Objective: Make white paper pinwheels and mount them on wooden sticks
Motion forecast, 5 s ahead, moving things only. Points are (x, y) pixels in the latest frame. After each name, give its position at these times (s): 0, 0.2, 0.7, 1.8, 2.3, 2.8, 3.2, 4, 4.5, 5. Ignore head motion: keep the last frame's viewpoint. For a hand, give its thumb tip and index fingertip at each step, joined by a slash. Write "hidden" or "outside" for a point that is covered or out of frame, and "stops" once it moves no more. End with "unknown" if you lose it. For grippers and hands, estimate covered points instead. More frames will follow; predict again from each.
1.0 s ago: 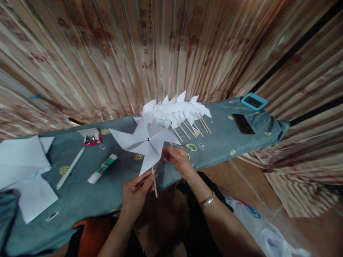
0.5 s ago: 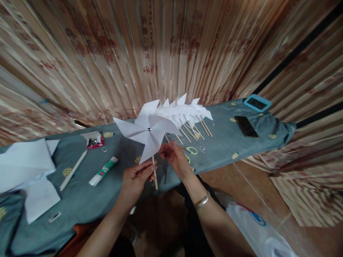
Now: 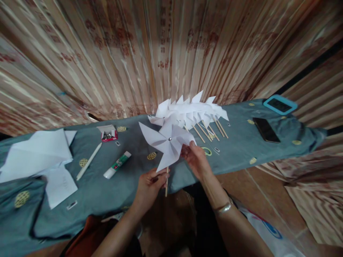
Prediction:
white paper pinwheel on a wooden stick: (170, 141) (169, 143) (168, 144) (165, 140) (158, 138) (169, 144) (168, 142) (165, 142) (167, 140) (168, 140)
left hand: (171, 175)/(171, 173) (169, 176)/(170, 174) (169, 177)/(169, 178) (169, 170)/(169, 170) (164, 169)/(164, 169) (170, 177)/(170, 175) (169, 175)/(169, 175) (170, 173)/(170, 175) (171, 172)/(171, 170) (174, 172)/(173, 171)
right hand: (191, 142)/(182, 143) (184, 146)/(180, 146) (178, 149)/(179, 146) (167, 149)/(170, 149) (187, 139)/(176, 141) (185, 140)/(181, 142) (180, 144)/(180, 145) (173, 149)/(174, 150) (170, 151)/(174, 154) (169, 152)/(170, 160)

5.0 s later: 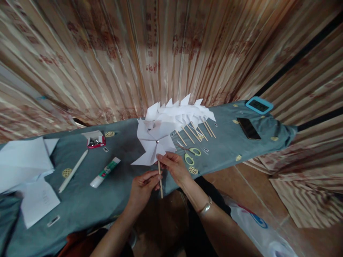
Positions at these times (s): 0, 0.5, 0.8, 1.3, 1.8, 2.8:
white paper pinwheel on a wooden stick: (157, 143) (155, 140) (157, 137) (152, 139) (155, 146) (142, 143)
left hand: (164, 175)/(163, 174) (163, 172)/(163, 170) (163, 170)/(163, 168) (160, 171)/(161, 169) (161, 178)/(162, 178) (150, 177)/(153, 173)
right hand: (158, 156)/(160, 163) (157, 159)/(157, 161) (156, 162)/(155, 165) (177, 148)/(176, 151) (168, 152)/(169, 154) (146, 166)/(147, 166)

